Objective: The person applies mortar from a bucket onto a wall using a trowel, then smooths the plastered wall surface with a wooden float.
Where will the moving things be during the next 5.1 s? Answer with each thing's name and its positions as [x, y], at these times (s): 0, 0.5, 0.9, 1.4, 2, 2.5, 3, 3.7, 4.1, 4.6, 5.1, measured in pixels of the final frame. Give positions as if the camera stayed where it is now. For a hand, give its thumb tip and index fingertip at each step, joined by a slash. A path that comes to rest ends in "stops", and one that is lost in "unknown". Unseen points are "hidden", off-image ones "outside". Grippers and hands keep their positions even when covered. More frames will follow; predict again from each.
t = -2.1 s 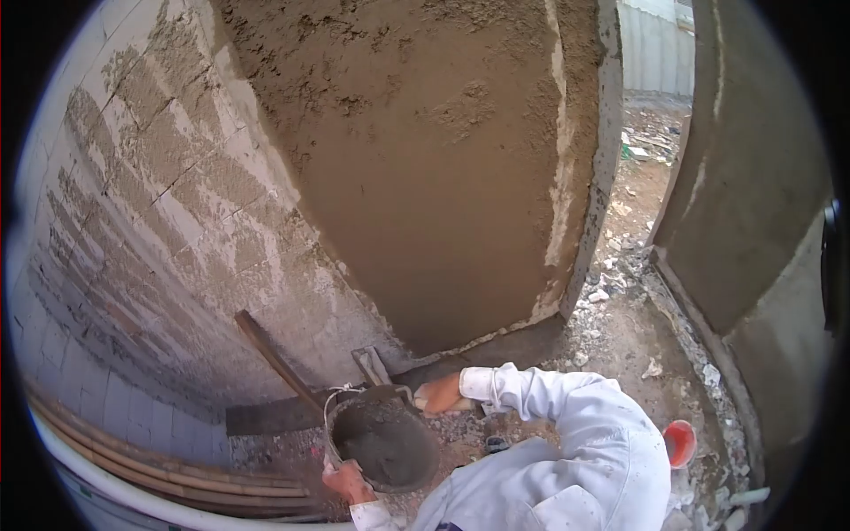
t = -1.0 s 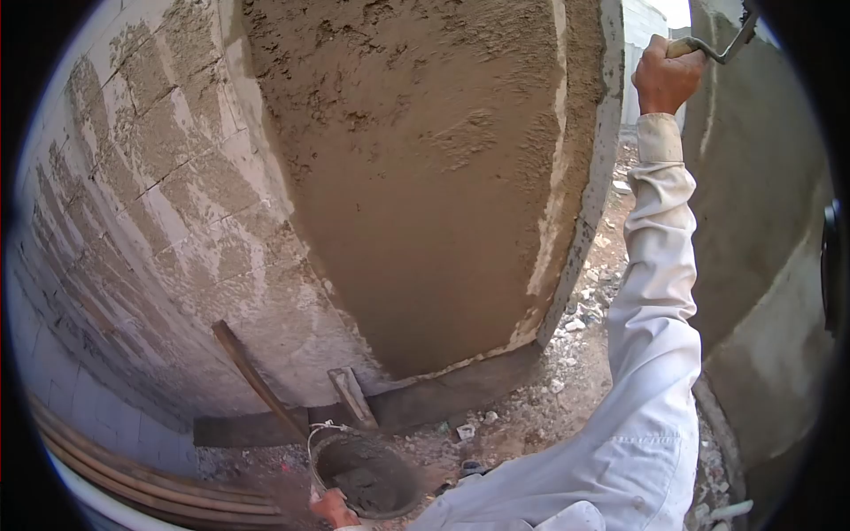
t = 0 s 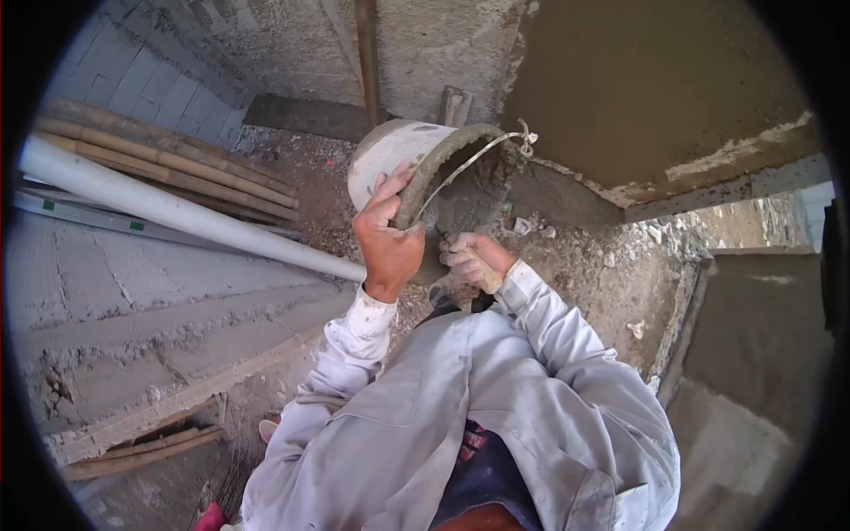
white mortar bucket with wire handle: [432, 186] [406, 180] [395, 183] [411, 143] [418, 138] [429, 147] [436, 126] [457, 160] [476, 173] [502, 163] [523, 146]
steel trowel with wooden handle: [452, 243] [632, 95] hidden [563, 68] [426, 191] hidden hidden [453, 206] [561, 163] hidden hidden
left hand: [415, 216]/[420, 186] [358, 200]/[349, 171] [356, 192]/[355, 191] [365, 159]/[350, 133] [374, 148]/[374, 114] [380, 147]/[376, 118] [385, 135]/[385, 125] [431, 173]/[441, 145] [426, 172]/[425, 134] [463, 161]/[453, 140] [476, 151]/[470, 147]
right hand: [454, 248]/[451, 251] [660, 170]/[641, 147] unknown

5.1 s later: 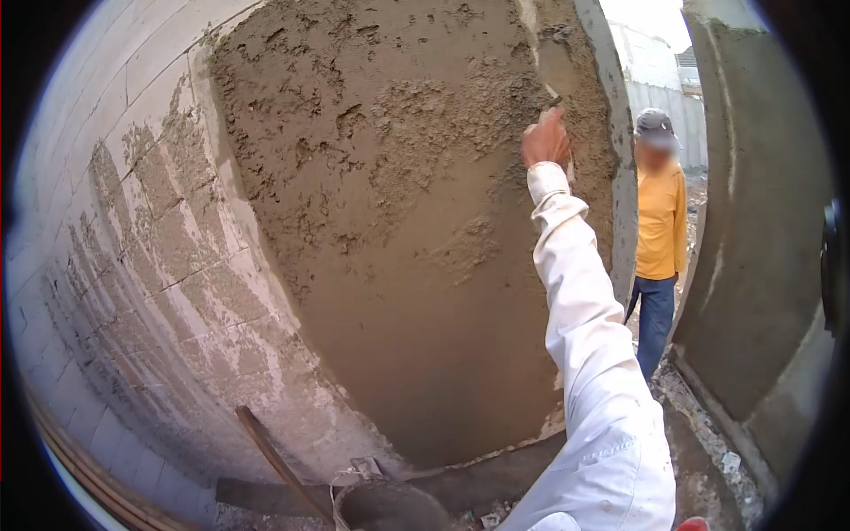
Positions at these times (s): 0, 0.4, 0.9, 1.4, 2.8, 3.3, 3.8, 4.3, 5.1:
white mortar bucket with wire handle: [389, 510] [401, 530] outside outside outside outside outside outside outside
steel trowel with wooden handle: [551, 109] [412, 498] outside outside [423, 520] outside outside hidden outside
left hand: outside/[350, 530] outside/[350, 526] outside outside outside outside outside outside outside
right hand: [522, 140]/[532, 130] [438, 512]/[438, 506] outside outside outside/[443, 530] outside outside unknown

